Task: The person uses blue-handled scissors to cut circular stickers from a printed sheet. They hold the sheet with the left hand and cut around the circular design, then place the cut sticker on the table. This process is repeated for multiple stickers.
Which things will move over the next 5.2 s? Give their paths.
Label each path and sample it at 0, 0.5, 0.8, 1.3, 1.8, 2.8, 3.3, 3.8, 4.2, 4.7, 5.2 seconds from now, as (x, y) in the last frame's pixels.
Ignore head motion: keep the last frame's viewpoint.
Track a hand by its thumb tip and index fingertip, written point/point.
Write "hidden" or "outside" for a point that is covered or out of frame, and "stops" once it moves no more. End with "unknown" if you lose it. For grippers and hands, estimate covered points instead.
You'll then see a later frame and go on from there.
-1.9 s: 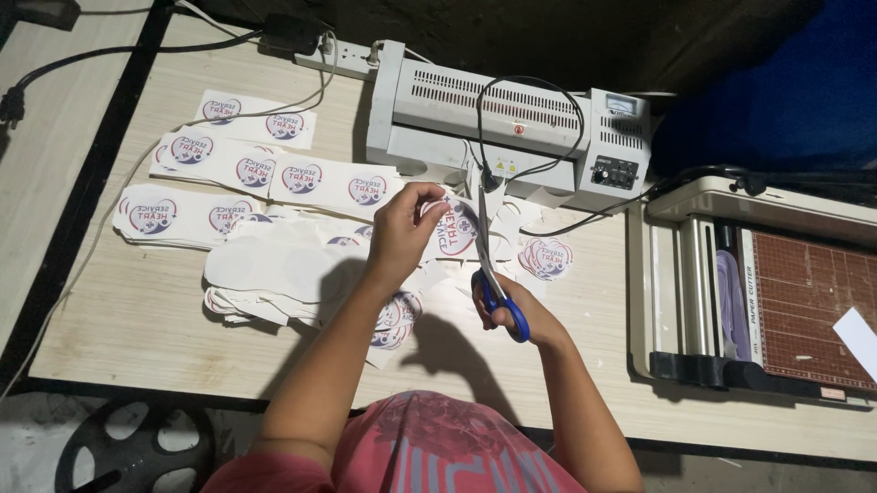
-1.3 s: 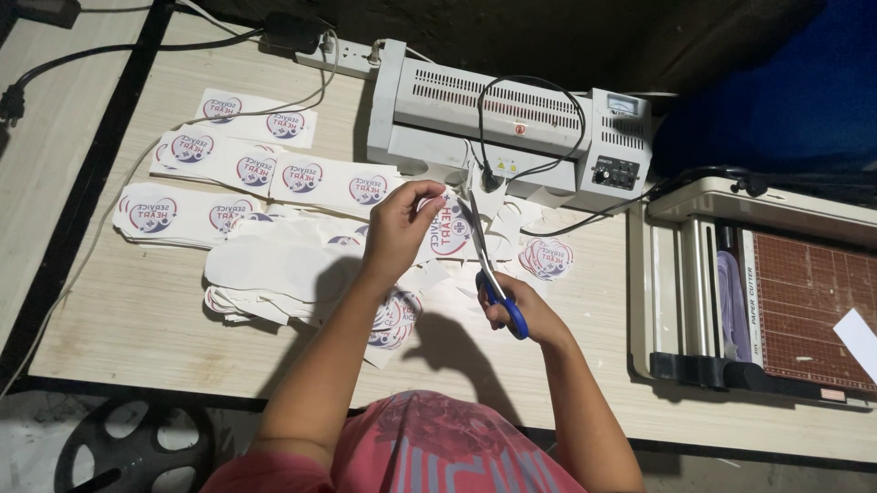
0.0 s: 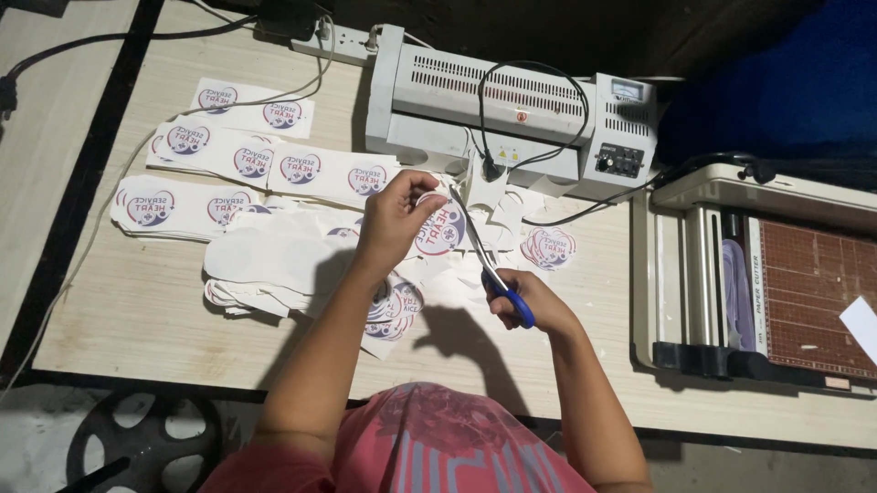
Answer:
blue-handled scissors: (491, 271) (513, 246) (556, 259) (593, 235) (577, 216) (462, 209) (462, 209) (472, 212) (505, 254) (526, 269) (529, 276)
round heart-logo sticker: (437, 227) (477, 265) (521, 261) (574, 228) (568, 232) (556, 239) stops
round heart-logo sticker: hidden hidden hidden hidden hidden hidden hidden hidden (453, 182) (469, 177) (485, 202)
left hand: (443, 200)/(436, 187) (487, 250)/(483, 241) (511, 267)/(510, 251) (559, 233)/(567, 228) (554, 230)/(558, 224) (438, 236)/(438, 233) (433, 243)/(433, 242) (433, 227)/(434, 234) (434, 180)/(434, 169) (446, 207)/(462, 168) (459, 236)/(481, 191)
right hand: (488, 310)/(494, 298) (487, 266)/(495, 259) (531, 266)/(541, 266) (576, 240)/(588, 243) (574, 235)/(582, 225) (458, 224)/(466, 215) (462, 227)/(466, 218) (458, 230)/(465, 225) (519, 283)/(501, 283) (554, 314)/(522, 292) (550, 321)/(537, 296)

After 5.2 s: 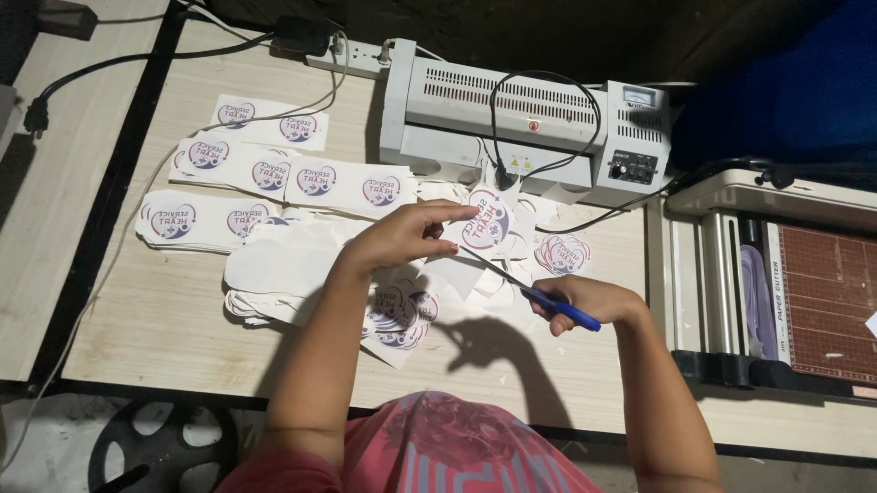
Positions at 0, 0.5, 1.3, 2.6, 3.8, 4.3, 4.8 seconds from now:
blue-handled scissors: (532, 293) (530, 296) (554, 274) (578, 219) (501, 265) (510, 259) (511, 256)
round heart-logo sticker: (482, 220) (486, 226) (474, 248) (505, 234) (479, 203) (485, 209) (482, 211)
left hand: (457, 255)/(479, 209) (459, 264)/(482, 215) (467, 267)/(468, 242) (507, 241)/(509, 225) (474, 214)/(475, 202) (483, 221)/(489, 215) (483, 222)/(490, 212)
right hand: (552, 340)/(541, 313) (546, 342)/(541, 316) (559, 308)/(553, 303) (536, 236)/(546, 227) (499, 319)/(478, 254) (507, 313)/(488, 245) (505, 307)/(484, 270)

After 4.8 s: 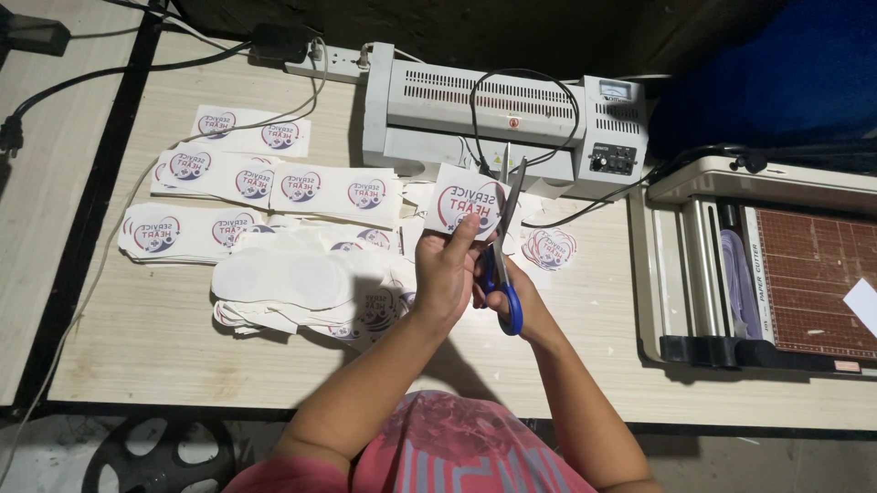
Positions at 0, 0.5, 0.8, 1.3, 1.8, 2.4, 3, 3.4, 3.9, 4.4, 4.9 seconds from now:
blue-handled scissors: (499, 252) (502, 256) (505, 260) (507, 263) (502, 271) (499, 274) (494, 268) (493, 268) (495, 268) (499, 269) (509, 269)
round heart-logo sticker: (469, 208) (463, 204) (462, 200) (463, 205) (456, 201) (465, 212) (473, 219) (483, 220) (484, 223) (482, 229) (478, 230)
left hand: (471, 219)/(477, 209) (464, 215)/(468, 203) (460, 211)/(463, 200) (463, 216)/(460, 208) (450, 206)/(446, 211) (456, 213)/(457, 211) (467, 219)/(469, 219) (477, 225)/(479, 232) (477, 229)/(481, 234) (476, 233)/(478, 239) (470, 232)/(471, 234)
right hand: (495, 302)/(474, 267) (495, 300)/(487, 276) (496, 307)/(492, 284) (504, 312)/(496, 287) (496, 320)/(495, 294) (508, 327)/(492, 296) (511, 320)/(481, 297) (515, 314)/(474, 296) (515, 310)/(478, 293) (506, 314)/(485, 289) (509, 313)/(497, 291)

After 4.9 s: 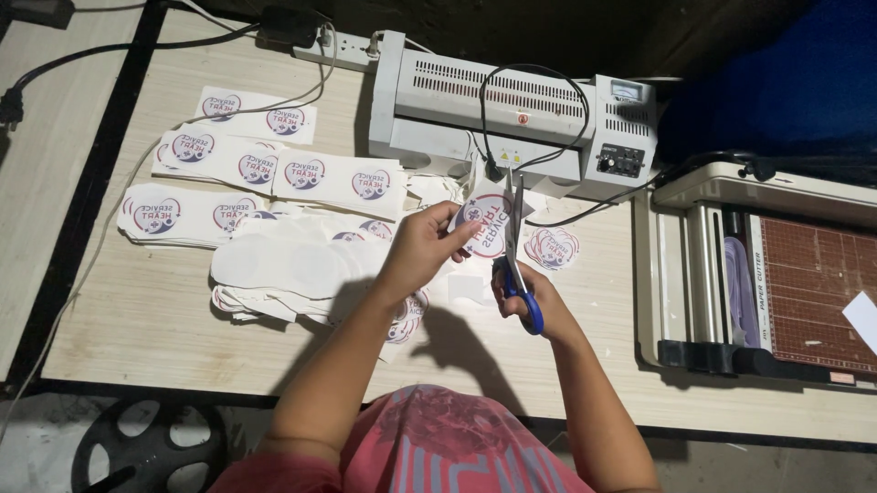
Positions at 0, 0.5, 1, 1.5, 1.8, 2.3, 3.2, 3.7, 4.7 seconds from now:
blue-handled scissors: (513, 266) (517, 267) (514, 272) (499, 276) (497, 277) (501, 274) (493, 267) (495, 274) (512, 260)
round heart-logo sticker: (484, 225) (476, 220) (462, 216) (461, 194) (469, 203) (476, 213) (468, 217) (469, 218) (477, 212)
left hand: (476, 227)/(477, 229) (466, 211)/(467, 212) (458, 199)/(459, 197) (469, 211)/(478, 214) (480, 217)/(485, 225) (486, 226)/(490, 235) (476, 232)/(478, 241) (473, 232)/(474, 237) (478, 224)/(475, 229)
right hand: (512, 309)/(499, 287) (510, 310)/(507, 289) (505, 318)/(512, 298) (483, 312)/(489, 301) (496, 318)/(486, 304) (491, 310)/(486, 298) (484, 302)/(478, 294) (482, 307)/(481, 300) (511, 293)/(501, 287)

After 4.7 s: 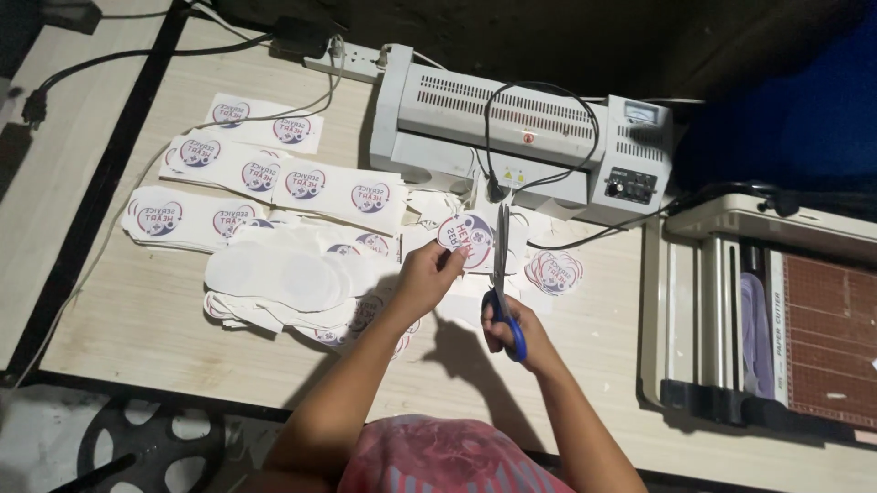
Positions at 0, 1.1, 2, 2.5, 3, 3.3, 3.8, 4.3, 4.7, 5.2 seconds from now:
blue-handled scissors: (499, 292) (503, 286) (499, 291) (499, 302) (502, 305) (502, 307) (532, 289) (593, 254) (595, 244) (579, 246)
round heart-logo sticker: (466, 240) (466, 243) (464, 240) (470, 253) (466, 256) (463, 254) (501, 309) (562, 263) (556, 256) (549, 266)
left hand: (466, 253)/(464, 257) (468, 253)/(471, 257) (458, 249)/(452, 257) (459, 259)/(442, 272) (458, 261)/(446, 272) (453, 258)/(445, 267) (499, 302)/(491, 301) (558, 263)/(563, 250) (557, 291)/(558, 268) (553, 283)/(556, 271)
right hand: (493, 328)/(488, 317) (521, 328)/(492, 311) (501, 333)/(491, 317) (507, 345)/(488, 327) (498, 347)/(494, 330) (498, 345)/(495, 335) (510, 308)/(518, 297) (575, 262)/(585, 263) (583, 264)/(593, 252) (573, 261)/(578, 252)

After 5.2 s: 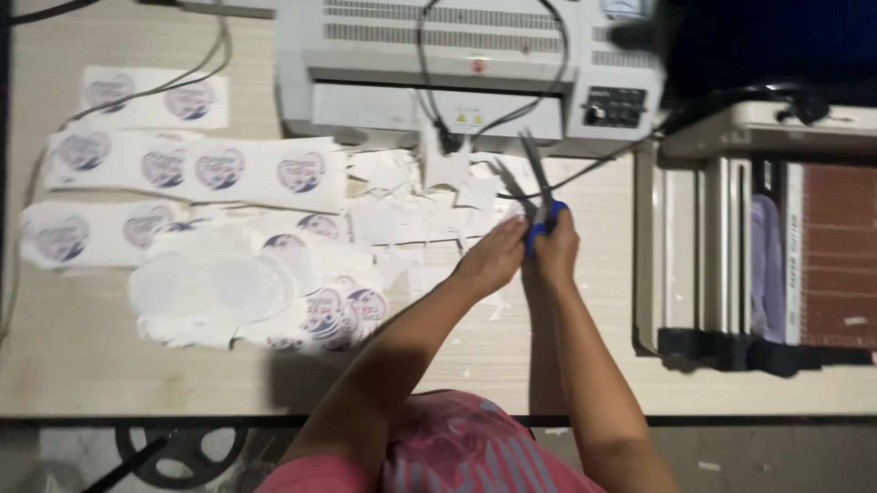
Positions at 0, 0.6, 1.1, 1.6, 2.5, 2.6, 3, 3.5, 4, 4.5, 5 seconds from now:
blue-handled scissors: (545, 205) (413, 237) (412, 230) (409, 223) (412, 218) (429, 204) (508, 200) (478, 222) (520, 224) (503, 253) (418, 309)
paper strip with two heart logos: (407, 219) (407, 219) (394, 234) (400, 234) (395, 234) (403, 229) (448, 198) (433, 203) (458, 209) (406, 177) (415, 180)
left hand: (519, 250)/(523, 235) (393, 251)/(389, 232) (378, 249)/(378, 245) (391, 258)/(386, 247) (370, 244)/(377, 241) (369, 241)/(372, 236) (353, 239)/(351, 226) (410, 241)/(414, 225) (377, 242)/(410, 236) (359, 217)/(360, 214) (361, 227)/(369, 221)
right hand: (540, 224)/(545, 212) (405, 258)/(420, 246) (427, 250)/(429, 235) (429, 238)/(427, 229) (433, 238)/(429, 225) (447, 232)/(449, 217) (479, 221)/(490, 214) (446, 246)/(459, 242) (502, 206)/(517, 208) (471, 269)/(479, 260) (418, 362)/(407, 322)

